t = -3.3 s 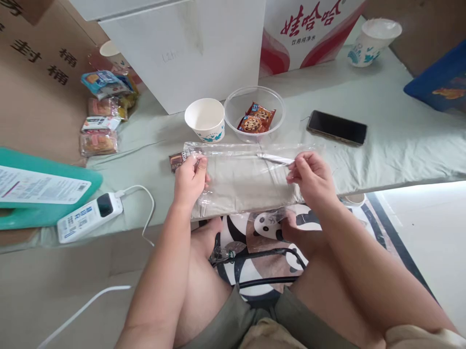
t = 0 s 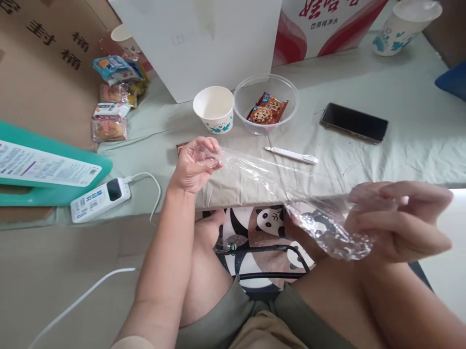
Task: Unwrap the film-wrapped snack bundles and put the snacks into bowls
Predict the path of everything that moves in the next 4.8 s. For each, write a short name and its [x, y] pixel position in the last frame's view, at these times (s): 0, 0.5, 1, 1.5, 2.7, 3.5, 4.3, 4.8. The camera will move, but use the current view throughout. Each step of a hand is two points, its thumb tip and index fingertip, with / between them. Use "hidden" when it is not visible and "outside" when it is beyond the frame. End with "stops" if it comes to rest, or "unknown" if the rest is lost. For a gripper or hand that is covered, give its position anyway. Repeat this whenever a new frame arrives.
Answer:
clear plastic film: [299, 199] [270, 186] [251, 174] [284, 182] [269, 166] [268, 175] stops
left hand: [223, 162]/[207, 151] [220, 166]/[223, 162] [216, 158]/[212, 141] [221, 179]/[228, 146] [255, 169]/[248, 151] [251, 163]/[245, 166] [263, 175]/[255, 172] [258, 172]/[252, 161]
right hand: [354, 206]/[348, 223] [336, 173]/[328, 179] [305, 184]/[294, 198] [356, 159]/[335, 162] [279, 164]/[284, 169] [291, 171]/[287, 177] [284, 165]/[283, 154] [276, 171]/[278, 165]

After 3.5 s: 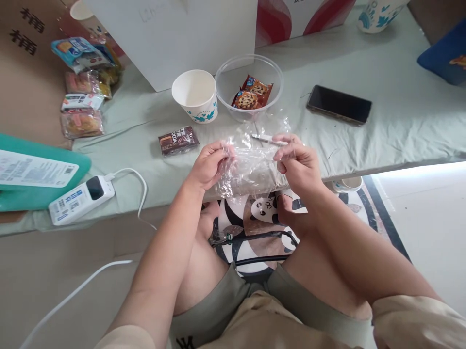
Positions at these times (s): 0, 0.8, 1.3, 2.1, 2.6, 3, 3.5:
clear plastic film: [253, 163] [250, 162] [251, 162] [251, 162] [256, 161] [261, 151] [212, 84]
left hand: [235, 151]/[229, 155] [247, 162]/[240, 160] [242, 160]/[237, 150] [240, 167]/[238, 153] [258, 169]/[255, 159] [234, 149]/[233, 143] [181, 135]/[179, 142]
right hand: [276, 157]/[273, 163] [268, 151]/[267, 140] [261, 158]/[263, 152] [261, 165]/[266, 149] [262, 160]/[269, 155] [260, 155]/[275, 145] [229, 95]/[221, 75]

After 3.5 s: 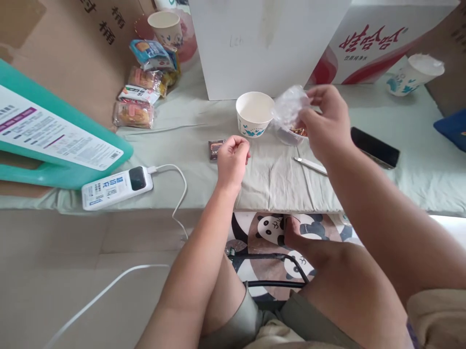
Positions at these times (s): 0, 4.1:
clear plastic film: [289, 108] [259, 110]
left hand: [247, 144]/[248, 149] [275, 164]/[273, 168]

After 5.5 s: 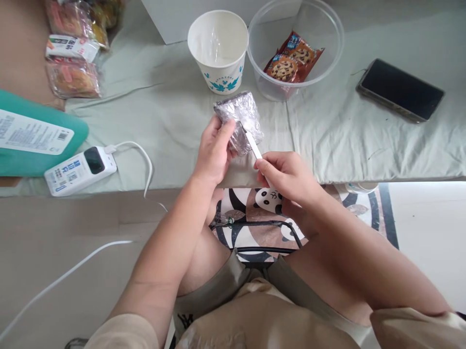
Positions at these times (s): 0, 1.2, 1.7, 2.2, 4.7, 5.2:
clear plastic film: [241, 121] [260, 139] [262, 139] [260, 135] [259, 162] [264, 154]
dark brown cocoa snack packet: [239, 122] [255, 138] [246, 136] [256, 135] [272, 146] [328, 109]
white utility knife: [254, 147] [312, 131] stops
left hand: [233, 114]/[238, 115] [245, 125]/[244, 117] [236, 126]/[229, 124] [226, 116]/[210, 115] [214, 125]/[207, 136] [207, 125]/[202, 131]
right hand: [256, 162]/[262, 180] [287, 151]/[279, 154] [303, 145]/[294, 149] [319, 134]/[310, 122] [269, 156]/[260, 135] [325, 117]/[324, 101]

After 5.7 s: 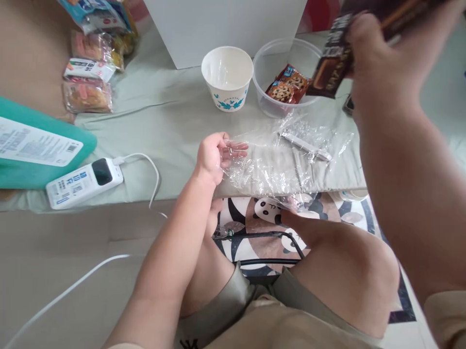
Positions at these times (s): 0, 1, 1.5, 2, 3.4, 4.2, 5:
clear plastic film: [280, 160] [275, 191] [283, 200] [291, 187] [305, 151] [289, 161] [289, 164]
dark brown cocoa snack packet: [357, 39] [277, 90] stops
left hand: [231, 143]/[224, 144] [232, 164]/[221, 160] [243, 134]/[242, 146] [266, 220]/[290, 177] [226, 127]/[223, 132] [233, 131]/[225, 125] [223, 130]/[222, 133]
right hand: [369, 32]/[341, 41] [300, 149]/[314, 112] [321, 144]/[318, 147] [336, 130]/[331, 131] [354, 158]/[378, 129] [344, 150]/[356, 155] [345, 145]/[351, 148]

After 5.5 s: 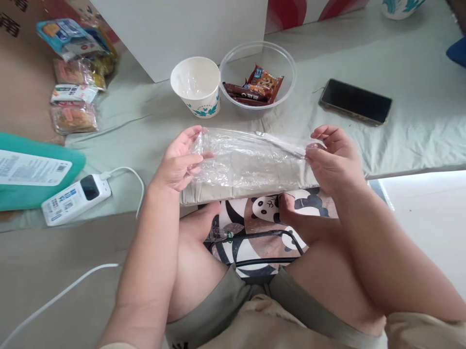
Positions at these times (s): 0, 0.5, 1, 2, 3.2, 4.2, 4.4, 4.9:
clear plastic film: [251, 160] [246, 189] [259, 150] [260, 145] [255, 170] [247, 161] [253, 158] [253, 173]
left hand: [205, 159]/[202, 131] [223, 182]/[237, 150] [252, 163]/[253, 156] [237, 173]/[234, 176] [240, 166]/[235, 159] [220, 155]/[216, 146] [237, 160]/[232, 146] [251, 165]/[251, 167]
right hand: [304, 154]/[311, 136] [263, 191]/[260, 175] [271, 151]/[278, 157] [287, 172]/[286, 177] [266, 164]/[270, 163] [260, 171]/[273, 172] [261, 170]/[272, 172] [258, 174]/[266, 165]

